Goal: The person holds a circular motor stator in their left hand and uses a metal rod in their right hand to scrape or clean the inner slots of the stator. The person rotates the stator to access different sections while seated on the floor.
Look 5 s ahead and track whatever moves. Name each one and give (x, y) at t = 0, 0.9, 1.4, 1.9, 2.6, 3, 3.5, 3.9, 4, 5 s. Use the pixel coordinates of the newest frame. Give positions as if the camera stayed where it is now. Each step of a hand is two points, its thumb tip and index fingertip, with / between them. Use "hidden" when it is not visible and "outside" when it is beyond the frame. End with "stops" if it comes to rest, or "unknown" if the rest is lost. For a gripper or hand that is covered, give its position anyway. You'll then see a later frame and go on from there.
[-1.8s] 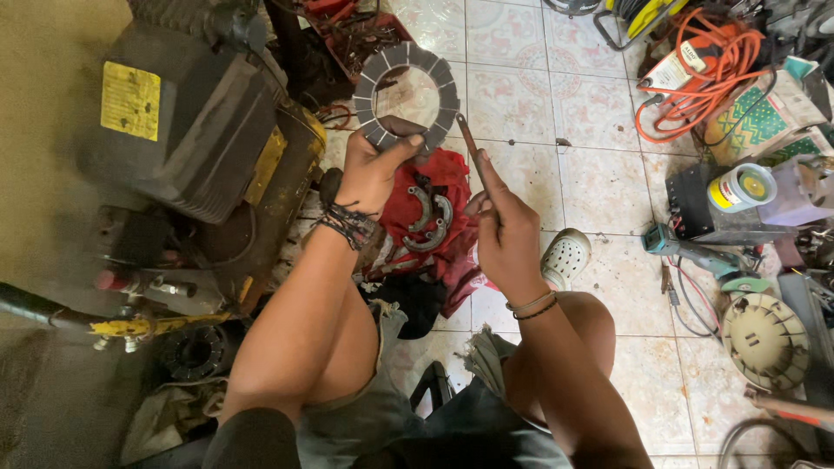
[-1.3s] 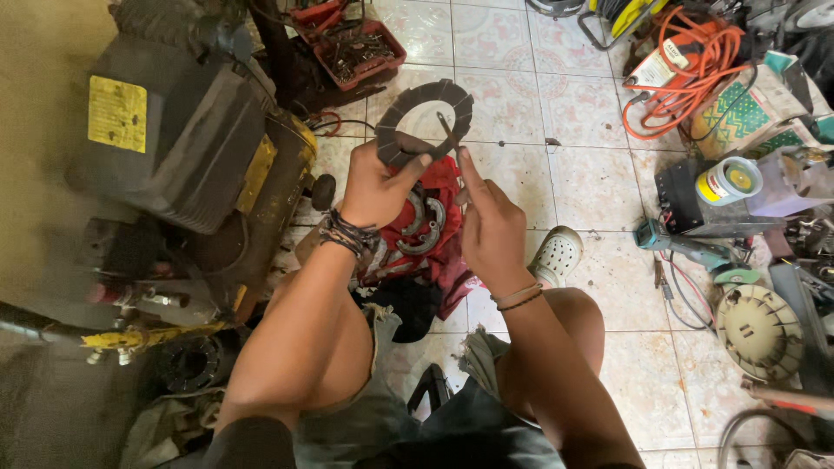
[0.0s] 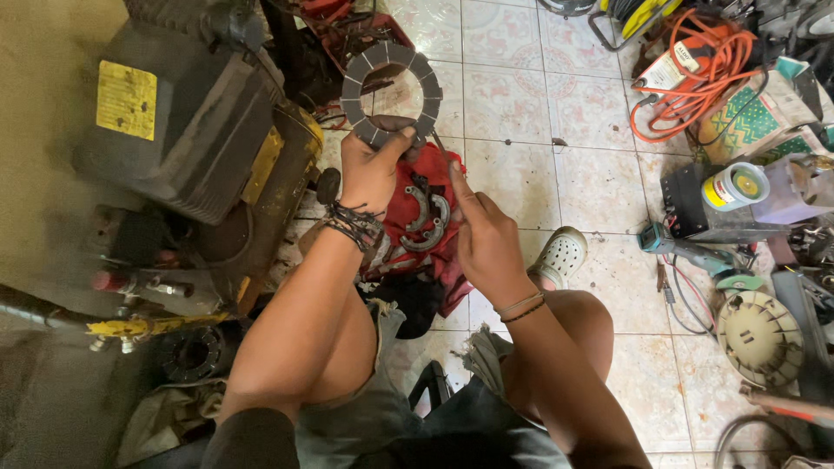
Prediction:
dark grooved ring plate (stator): (391, 95) (396, 101) (406, 107) (403, 108) (405, 100) (414, 103) (407, 100) (421, 110) stops
thin flat metal rod: (442, 149) (449, 147) (454, 145) (450, 147) (493, 133) (475, 138) (454, 146) (457, 137) stops
left hand: (409, 130)/(411, 125) (412, 133)/(418, 128) (422, 139)/(428, 132) (420, 140)/(426, 135) (422, 135)/(422, 130) (430, 141)/(432, 134) (425, 136)/(426, 130) (435, 146)/(437, 139) (438, 148)/(439, 141) (440, 147)/(444, 144)
right hand: (469, 222)/(451, 166) (475, 215)/(459, 163) (477, 213)/(462, 158) (473, 212)/(456, 158) (500, 195)/(503, 142) (490, 197)/(488, 152) (479, 208)/(466, 157) stops

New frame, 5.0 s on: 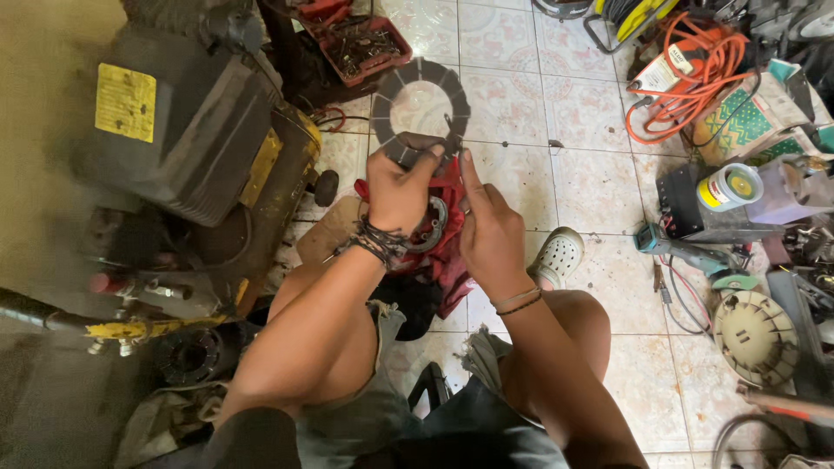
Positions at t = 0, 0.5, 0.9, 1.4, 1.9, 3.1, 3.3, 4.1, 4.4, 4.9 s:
dark grooved ring plate (stator): (421, 113) (405, 101) (412, 108) (424, 116) (429, 119) (447, 130) (432, 117) (404, 106) (419, 114) (409, 112)
thin flat metal rod: (456, 139) (450, 146) (455, 147) (454, 136) (459, 139) (465, 146) (484, 147) (453, 148) stops
left hand: (438, 148)/(442, 146) (420, 136)/(425, 132) (427, 140)/(431, 135) (438, 151)/(442, 147) (446, 155)/(449, 150) (446, 160)/(451, 153) (437, 150)/(444, 147) (423, 136)/(424, 131) (432, 144)/(432, 139) (423, 139)/(424, 135)
right hand: (478, 207)/(466, 158) (472, 209)/(458, 161) (476, 210)/(462, 159) (473, 208)/(463, 157) (478, 207)/(467, 157) (490, 207)/(476, 162) (500, 204)/(494, 157) (481, 213)/(464, 164) stops

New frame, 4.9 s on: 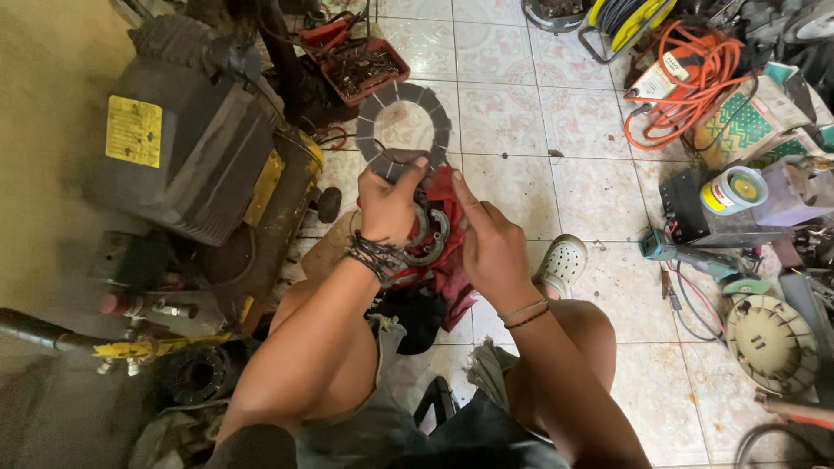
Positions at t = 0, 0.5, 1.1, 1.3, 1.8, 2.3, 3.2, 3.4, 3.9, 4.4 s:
dark grooved ring plate (stator): (403, 130) (390, 124) (376, 119) (377, 115) (387, 118) (397, 124) (415, 134) (424, 139) (366, 108) (382, 113)
left hand: (417, 156)/(418, 151) (408, 154)/(413, 150) (395, 147)/(397, 145) (395, 144)/(395, 142) (406, 150)/(408, 145) (416, 156)/(416, 152) (434, 165)/(435, 165) (444, 171)/(443, 168) (389, 138)/(387, 135) (403, 148)/(403, 141)

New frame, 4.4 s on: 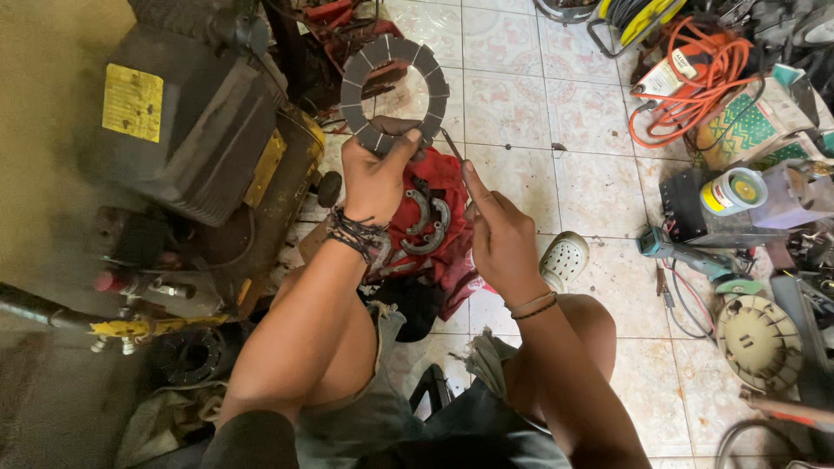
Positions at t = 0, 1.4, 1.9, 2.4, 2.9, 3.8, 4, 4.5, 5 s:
dark grooved ring plate (stator): (394, 95) (432, 123) (417, 115) (390, 95) (397, 95) (416, 108) (405, 104) stops
left hand: (414, 133)/(414, 126) (447, 159)/(447, 153) (433, 147)/(431, 141) (412, 133)/(410, 126) (418, 135)/(418, 127) (431, 146)/(435, 137) (422, 140)/(425, 130) (427, 144)/(430, 140) (426, 142)/(430, 137)

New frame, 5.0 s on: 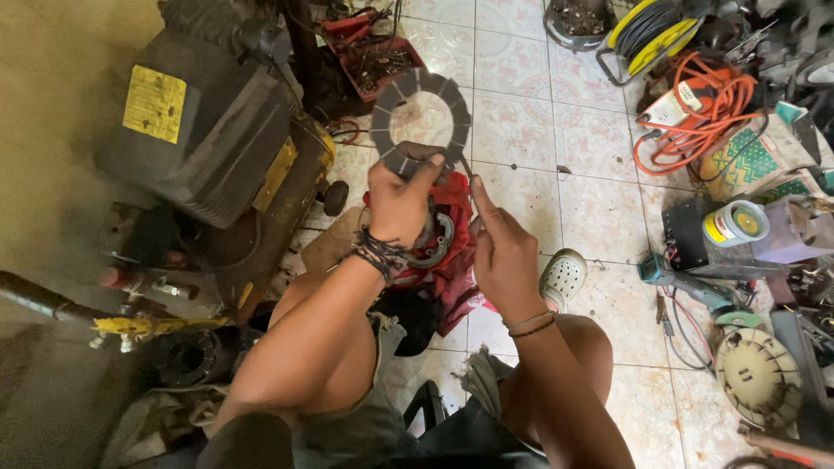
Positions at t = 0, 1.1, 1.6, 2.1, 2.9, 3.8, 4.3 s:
dark grooved ring plate (stator): (421, 122) (419, 124) (428, 129) (401, 111) (421, 126) (415, 120) (382, 98)
left hand: (437, 159)/(441, 155) (437, 158)/(439, 156) (442, 164)/(443, 159) (420, 148)/(421, 143) (437, 160)/(441, 155) (430, 152)/(434, 148) (400, 133)/(401, 127)

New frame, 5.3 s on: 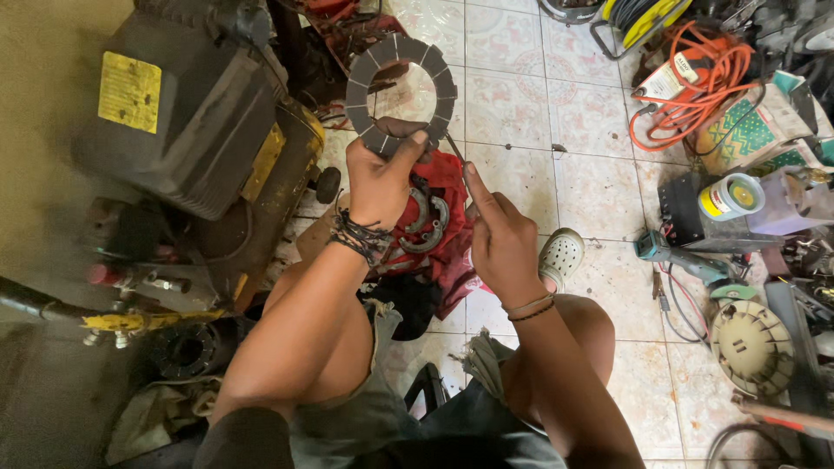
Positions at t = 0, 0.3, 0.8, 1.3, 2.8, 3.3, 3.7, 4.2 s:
dark grooved ring plate (stator): (401, 95) (418, 107) (421, 109) (417, 105) (407, 106) (432, 123) (387, 90) (403, 97)
left hand: (420, 135)/(422, 131) (433, 143)/(436, 138) (437, 148)/(440, 145) (437, 142)/(441, 140) (424, 144)/(429, 140) (450, 158)/(451, 154) (407, 120)/(408, 116) (422, 133)/(422, 128)

